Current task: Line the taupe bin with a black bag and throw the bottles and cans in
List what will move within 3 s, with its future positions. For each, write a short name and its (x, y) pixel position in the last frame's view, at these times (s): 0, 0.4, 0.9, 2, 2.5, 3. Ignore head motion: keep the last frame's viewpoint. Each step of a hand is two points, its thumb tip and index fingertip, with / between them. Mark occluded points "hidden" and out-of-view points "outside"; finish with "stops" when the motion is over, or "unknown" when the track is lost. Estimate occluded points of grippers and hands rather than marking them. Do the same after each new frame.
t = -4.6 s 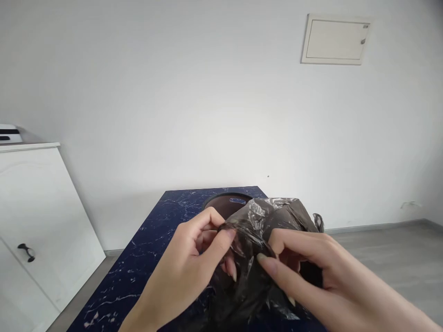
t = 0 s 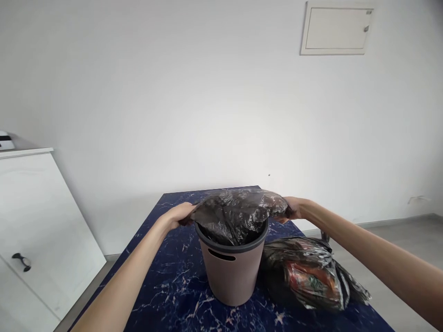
empty black bin liner: (237, 215) (234, 217) (231, 226) (229, 241) (230, 245) (233, 253)
left hand: (205, 207)/(204, 209) (197, 191)/(199, 193) (195, 240)/(189, 245) (202, 194)/(214, 195) (204, 190)/(211, 193) (233, 250)/(239, 246)

